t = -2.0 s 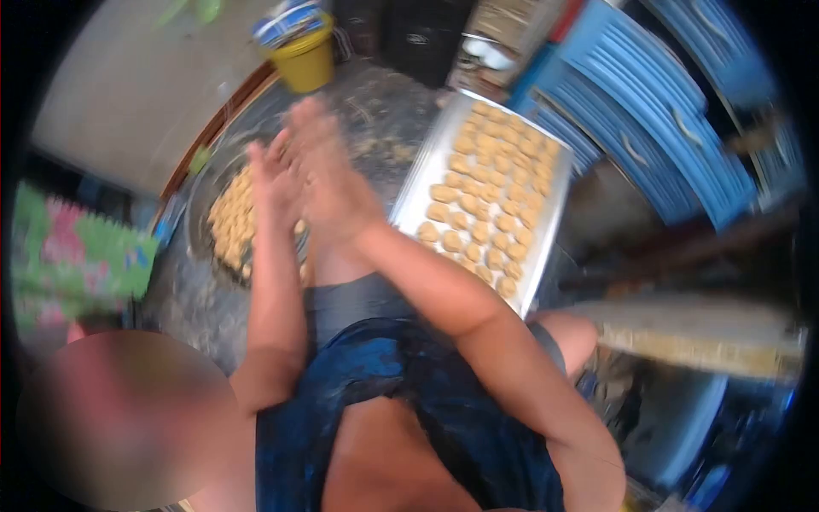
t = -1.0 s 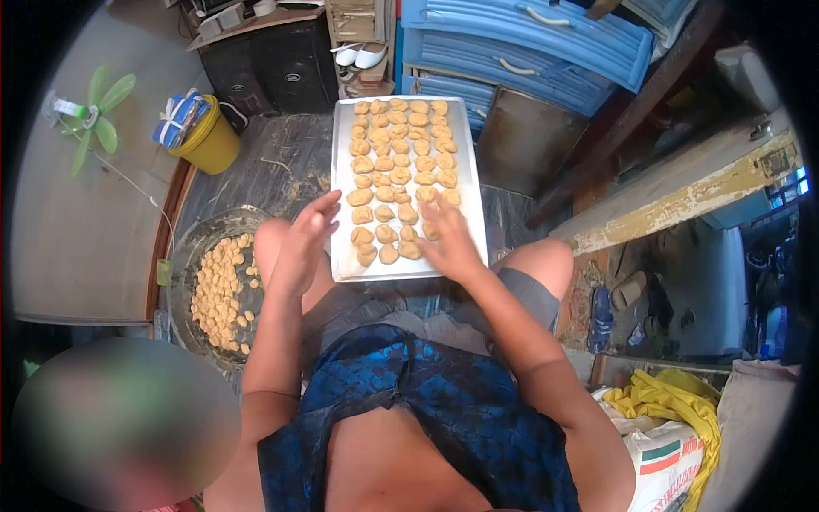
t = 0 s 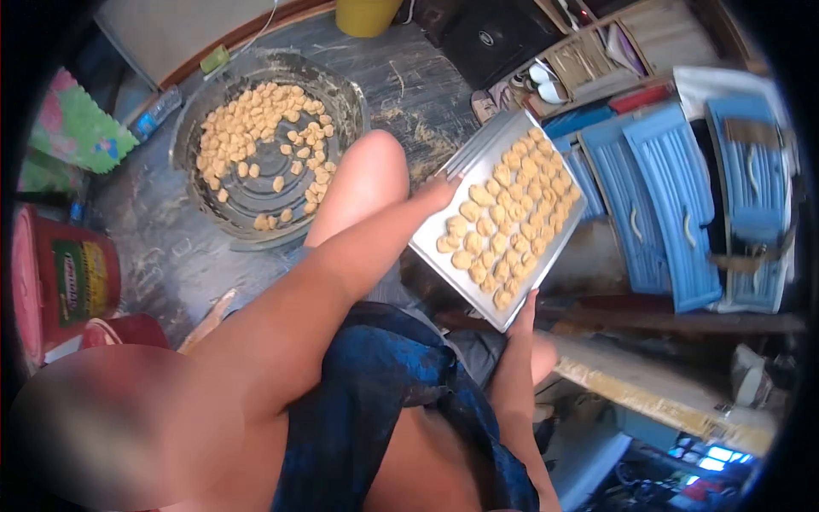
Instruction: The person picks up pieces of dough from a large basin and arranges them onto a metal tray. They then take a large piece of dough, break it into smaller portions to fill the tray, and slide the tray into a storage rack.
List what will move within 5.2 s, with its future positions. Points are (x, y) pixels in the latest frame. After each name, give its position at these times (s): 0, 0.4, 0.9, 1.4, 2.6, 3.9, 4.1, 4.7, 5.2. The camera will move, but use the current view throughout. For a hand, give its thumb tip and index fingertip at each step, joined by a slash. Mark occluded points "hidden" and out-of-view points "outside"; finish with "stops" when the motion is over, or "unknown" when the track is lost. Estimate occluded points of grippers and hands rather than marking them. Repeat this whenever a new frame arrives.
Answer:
left hand: (462, 174)/(441, 171) (474, 169)/(451, 162) (478, 167)/(456, 163) (452, 163)/(453, 170) (443, 176)/(448, 179) (455, 173)/(456, 174) (460, 171)/(459, 170) (462, 169)/(463, 166) (464, 154)/(458, 154)
right hand: (535, 288)/(517, 280) (547, 274)/(524, 263) (552, 269)/(530, 262) (545, 272)/(528, 272) (541, 279)/(526, 279) (541, 278)/(524, 278) unknown

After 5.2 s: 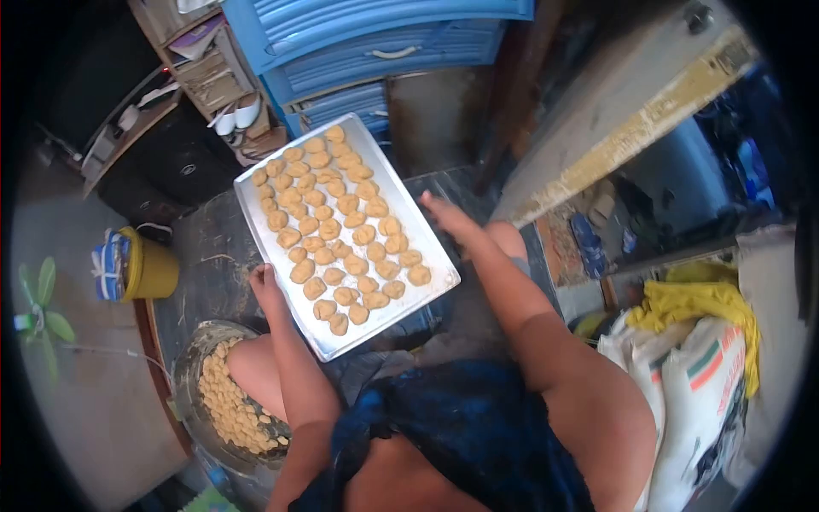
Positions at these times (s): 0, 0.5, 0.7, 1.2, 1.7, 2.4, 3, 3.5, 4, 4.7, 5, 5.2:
tarnished brown metal baking tray: (439, 122) (447, 108) (448, 108) (442, 136) (442, 114) (423, 203) (329, 229) (334, 235) (339, 232) (294, 188) stops
left hand: (266, 265)/(267, 267) (247, 268)/(242, 266) (256, 261)/(250, 257) (252, 259)/(247, 255) (259, 269)/(262, 263) (350, 233)/(325, 197) (288, 291)/(277, 280) (282, 289)/(269, 281) (287, 291)/(273, 282) (309, 233)/(277, 219) (322, 240)/(292, 225) (257, 271)/(242, 254)
right hand: (421, 191)/(415, 204) (389, 94)/(376, 86) (390, 93)/(381, 87) (445, 113)/(429, 101) (476, 67)/(468, 61) (457, 296)/(430, 282) (423, 238)/(425, 216) (426, 250)/(434, 225) (430, 249)/(438, 228) (314, 194)/(320, 149) (329, 214)/(334, 176) (328, 208)/(335, 171)

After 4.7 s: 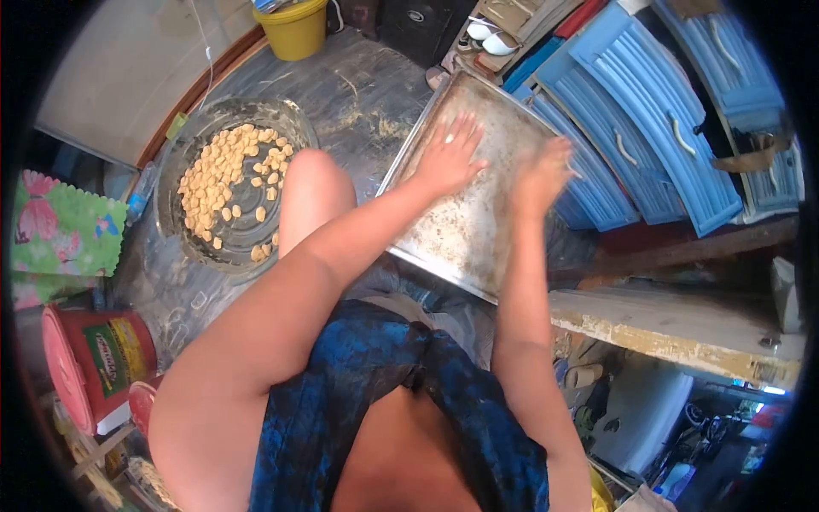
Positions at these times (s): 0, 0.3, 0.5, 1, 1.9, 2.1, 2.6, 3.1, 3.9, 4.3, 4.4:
handful of dough pieces: hidden hidden hidden hidden hidden hidden hidden (282, 194) (287, 202) (296, 209) (297, 203)
left hand: (479, 162)/(474, 128) (472, 176)/(466, 142) (435, 134)/(431, 110) (206, 185)/(205, 191) (208, 192)/(196, 213) (201, 188)/(192, 210) (251, 182)/(238, 179) (295, 173)/(279, 168) (278, 193)/(264, 193) (274, 209)/(268, 233) (282, 190)/(278, 210)
right hand: (518, 152)/(553, 139) (492, 169)/(521, 157) (493, 165)/(522, 154) (236, 126)/(258, 100) (260, 183)/(264, 175) (255, 183)/(261, 175) (253, 181)/(260, 172) (265, 169)/(272, 161) (290, 190)/(295, 166) (285, 190)/(301, 166) (290, 201)/(300, 177)

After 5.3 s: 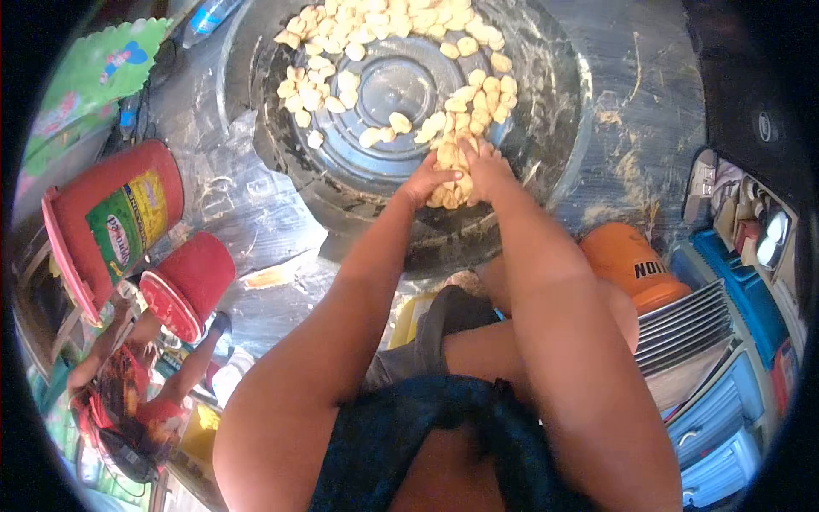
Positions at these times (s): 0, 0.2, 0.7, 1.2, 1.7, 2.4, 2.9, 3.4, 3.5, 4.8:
handful of dough pieces: (450, 179) (455, 173) (440, 146) outside (615, 418) stops
left hand: (461, 174)/(451, 150) (468, 164)/(460, 145) (432, 151)/(435, 116) outside/(673, 499) (625, 412)/(640, 388) (697, 383)/(705, 381) (700, 380)/(711, 374) (695, 384)/(700, 380) (692, 380)/(700, 376) (693, 374)/(707, 369)
right hand: (475, 200)/(465, 139) (475, 191)/(465, 138) (454, 213)/(444, 111) outside/(675, 506) (598, 432)/(636, 428) (669, 379)/(681, 373) (689, 387)/(698, 383) (683, 401)/(688, 394) (683, 402)/(689, 398) (687, 387)/(702, 382)

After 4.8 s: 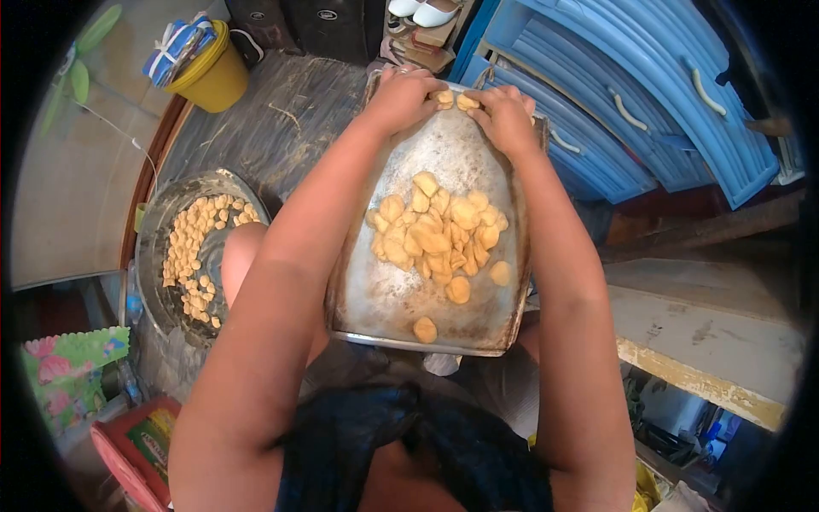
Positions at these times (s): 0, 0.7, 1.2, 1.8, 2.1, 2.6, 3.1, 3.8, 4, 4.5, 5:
left hand: (436, 110)/(442, 89) (418, 211)/(429, 192) (404, 123)/(406, 106) (438, 133)/(440, 117) (455, 138)/(462, 121) (481, 146)/(484, 131) (501, 127)/(505, 107) (474, 148)/(471, 120) (413, 217)/(413, 200) (399, 150)/(404, 131) (432, 168)/(436, 155)
right hand: (470, 115)/(470, 92) (425, 128)/(420, 111) (439, 135)/(441, 122) (462, 146)/(475, 118) (479, 157)/(485, 137) (503, 157)/(519, 145) (507, 153)/(515, 134) (516, 143)/(521, 123) (465, 229)/(461, 201) (445, 147)/(449, 134) (461, 195)/(469, 183)

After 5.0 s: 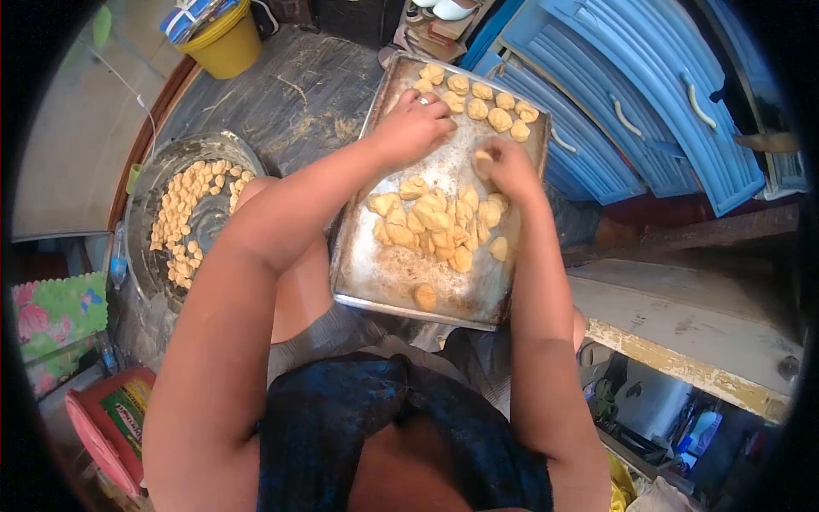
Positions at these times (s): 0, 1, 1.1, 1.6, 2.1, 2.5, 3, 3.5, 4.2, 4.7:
left hand: (446, 144)/(451, 132) (482, 150)/(496, 139) (484, 144)/(497, 138) (506, 161)/(513, 155) (444, 145)/(451, 129) (398, 162)/(406, 148) (427, 148)/(432, 134) (454, 163)/(468, 147) (474, 163)/(489, 158) (413, 243)/(421, 221)
right hand: (468, 173)/(475, 164) (499, 217)/(492, 191) (499, 212)/(495, 184) (516, 162)/(535, 151) (504, 190)/(506, 175) (449, 152)/(454, 141) (472, 155)/(477, 147) (483, 185)/(491, 174) (509, 182)/(510, 166) (443, 251)/(439, 219)

